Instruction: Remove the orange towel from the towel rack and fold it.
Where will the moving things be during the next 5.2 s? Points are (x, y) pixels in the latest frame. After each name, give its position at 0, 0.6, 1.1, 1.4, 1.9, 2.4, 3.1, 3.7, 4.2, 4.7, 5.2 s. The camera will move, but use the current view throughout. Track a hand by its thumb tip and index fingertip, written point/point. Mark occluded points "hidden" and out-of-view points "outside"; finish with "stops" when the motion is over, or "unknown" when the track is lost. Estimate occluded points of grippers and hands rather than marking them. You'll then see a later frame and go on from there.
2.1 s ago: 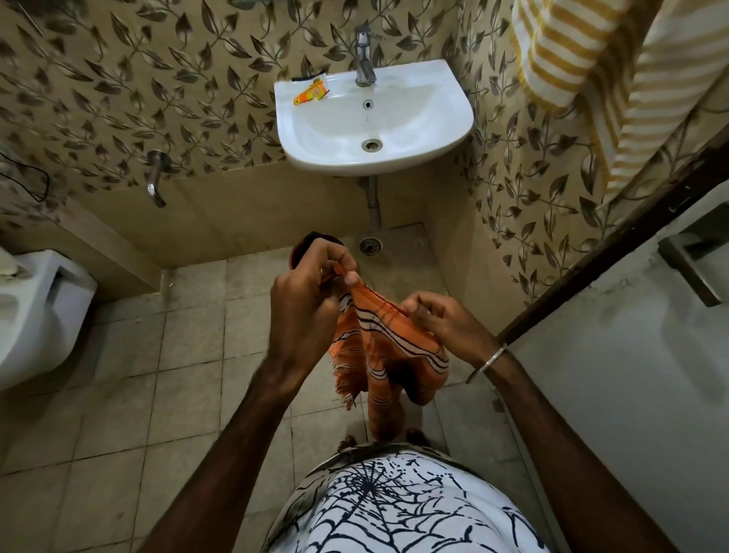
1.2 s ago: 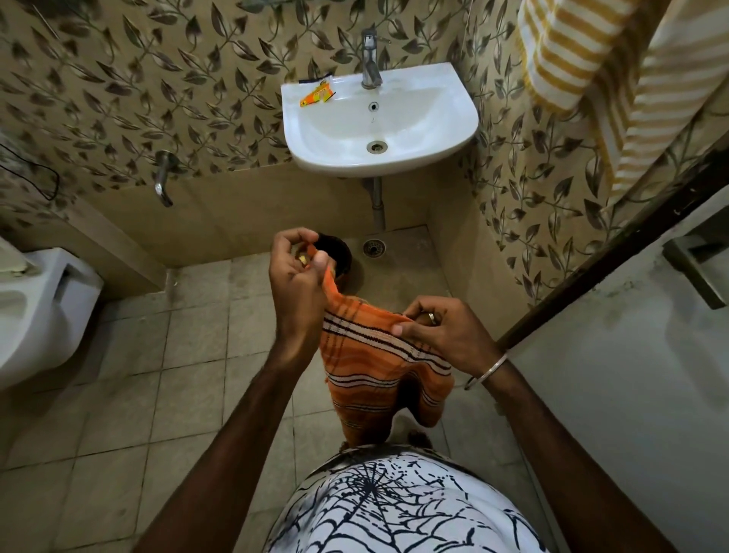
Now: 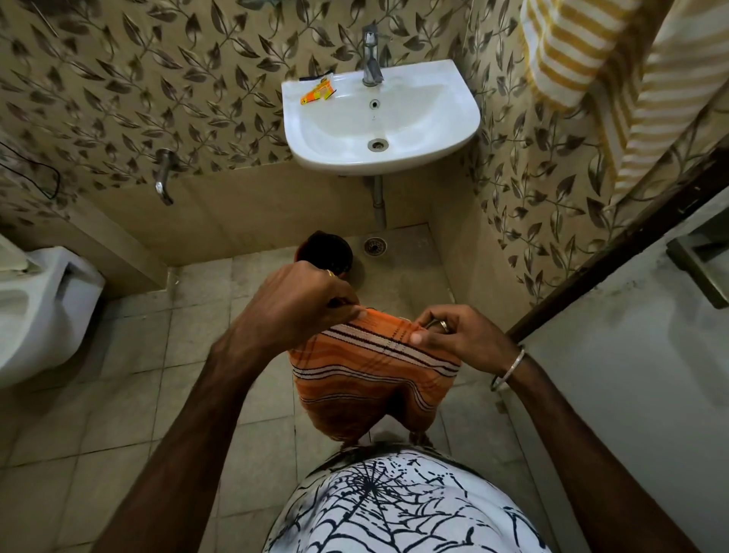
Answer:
orange striped towel: (374, 371) (389, 381) (376, 375) (367, 367) (391, 376) (381, 378) (389, 381) (377, 374) (388, 378) (381, 370) (381, 381)
left hand: (361, 308)/(361, 297) (405, 336)/(404, 324) (380, 318)/(384, 308) (348, 310)/(353, 299) (395, 329)/(399, 319) (372, 320)/(377, 313) (397, 332)/(405, 322) (357, 318)/(363, 311) (403, 350)/(408, 331) (379, 323)/(381, 315) (391, 346)/(408, 296)
right hand: (409, 336)/(413, 333) (404, 337)/(409, 334) (413, 325)/(410, 332) (407, 328)/(409, 326) (407, 322)/(404, 331) (421, 331)/(416, 335) (419, 327)/(413, 340) (425, 336)/(419, 337) (415, 339)/(409, 341) (438, 331)/(429, 338) (414, 343)/(406, 341)

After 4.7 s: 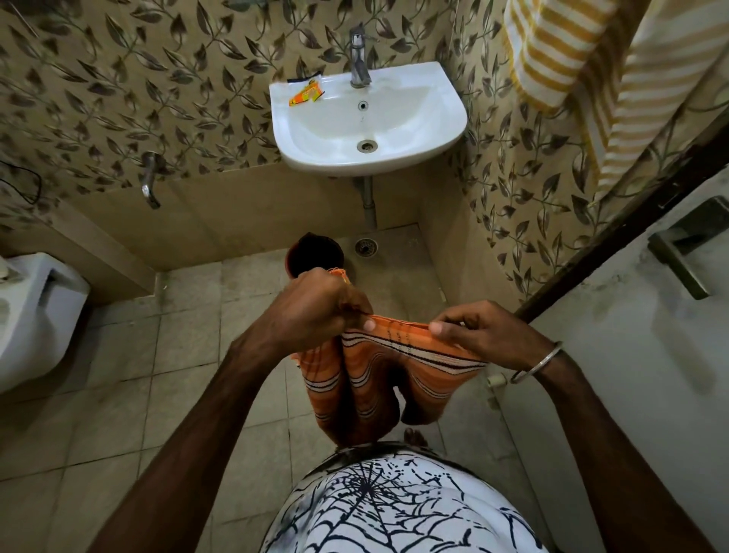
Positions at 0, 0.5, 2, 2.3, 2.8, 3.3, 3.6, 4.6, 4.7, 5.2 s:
orange striped towel: (376, 367) (377, 379) (383, 369) (372, 381) (370, 394) (389, 396) (439, 308) (388, 352) (391, 352) (405, 337)
left hand: (374, 321)/(375, 312) (385, 343)/(402, 294) (398, 333)/(399, 321) (403, 341)/(404, 328) (420, 351)/(426, 334) (438, 359)/(445, 340) (498, 413)/(511, 384) (359, 298)/(361, 283) (360, 293)/(361, 282) (391, 309)/(412, 305)
right hand: (431, 327)/(423, 334) (408, 339)/(401, 337) (447, 328)/(443, 322) (444, 316)/(445, 315) (444, 300)/(446, 287) (455, 305)/(449, 268) (470, 276)/(452, 245) (413, 293)/(401, 274) (417, 295)/(403, 275) (418, 275)/(411, 254)

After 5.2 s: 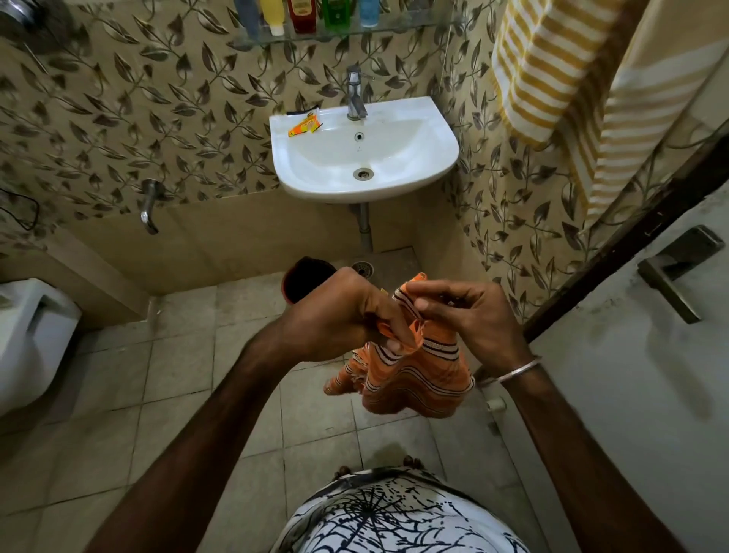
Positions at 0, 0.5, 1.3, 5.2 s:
orange striped towel: (410, 367) (385, 371) (384, 353) (381, 281)
left hand: (396, 339)/(416, 335) (390, 312)/(396, 298) (379, 293)/(376, 276) (306, 174)/(309, 160)
right hand: (420, 304)/(413, 284) (395, 309)/(404, 267) (404, 326)/(403, 298) unknown

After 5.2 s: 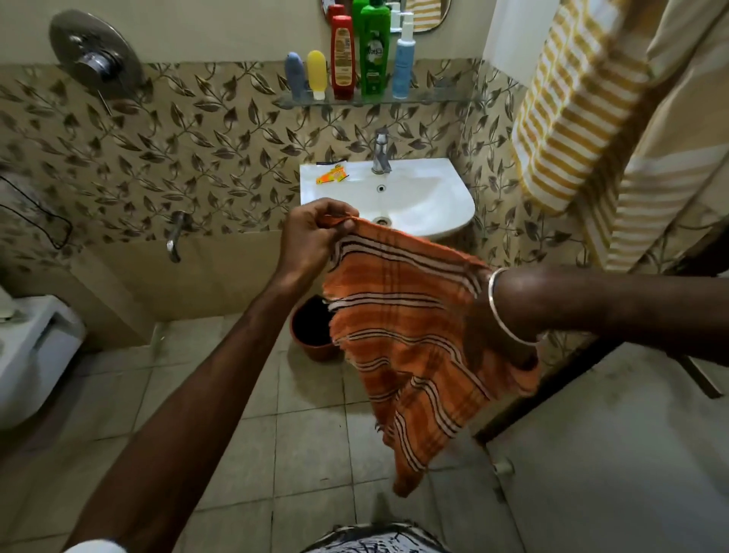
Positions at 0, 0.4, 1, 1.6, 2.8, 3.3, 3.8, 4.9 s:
orange striped towel: (410, 331) (408, 322) (407, 336) (400, 329) (377, 259) (375, 294) (368, 274) (446, 22)
left hand: (349, 226)/(353, 214) (346, 213)/(352, 202) (380, 252)/(381, 243) (402, 257)/(405, 241) (372, 169)/(367, 152) (299, 185)/(349, 205) (370, 224)/(368, 204) outside

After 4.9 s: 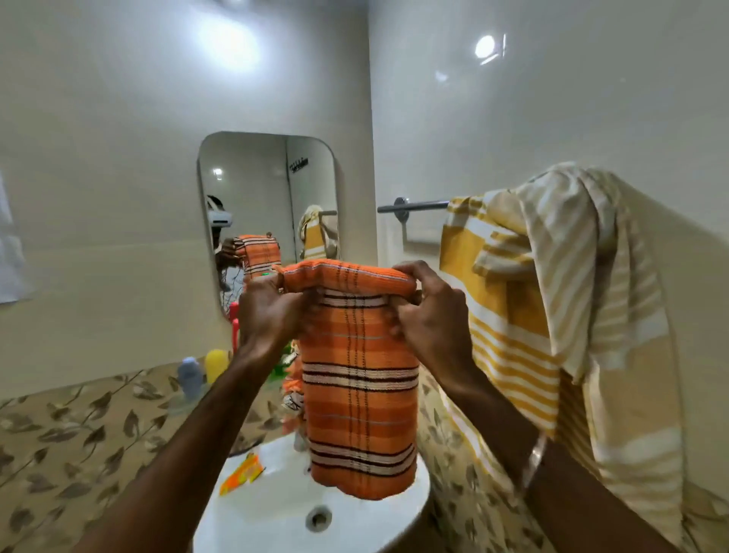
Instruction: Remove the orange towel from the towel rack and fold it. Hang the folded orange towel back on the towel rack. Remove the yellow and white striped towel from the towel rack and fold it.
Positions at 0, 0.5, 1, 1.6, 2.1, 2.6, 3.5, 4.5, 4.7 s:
orange striped towel: (359, 371) (391, 283) (410, 231) (418, 233) (409, 230) (414, 234) (404, 230) stops
yellow and white striped towel: (564, 331) (564, 331) (564, 331) (564, 331) (564, 331) (564, 331) (521, 294) (517, 519) outside

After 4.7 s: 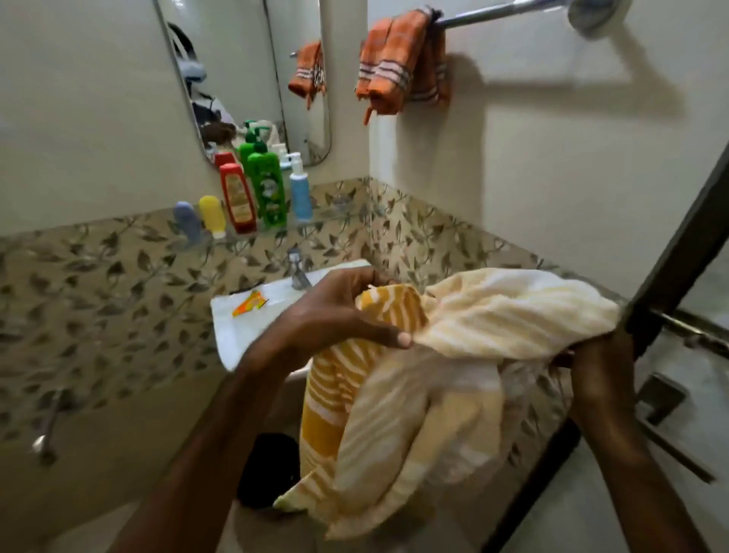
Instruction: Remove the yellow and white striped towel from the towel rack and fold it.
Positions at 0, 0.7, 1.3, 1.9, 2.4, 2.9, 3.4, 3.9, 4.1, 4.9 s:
yellow and white striped towel: (433, 388) outside outside outside outside outside outside outside outside outside
left hand: (407, 345)/(404, 304) (394, 483)/(378, 452) outside (310, 527)/(309, 470) outside/(273, 502) outside outside/(365, 540) (391, 514)/(391, 502) (411, 507)/(408, 494) outside/(433, 544)
right hand: (575, 316)/(560, 302) (405, 525)/(394, 453) (506, 436)/(489, 440) outside outside/(378, 533) outside (389, 547)/outside (442, 509)/(424, 518) (424, 526)/(406, 514) (416, 530)/(415, 520)

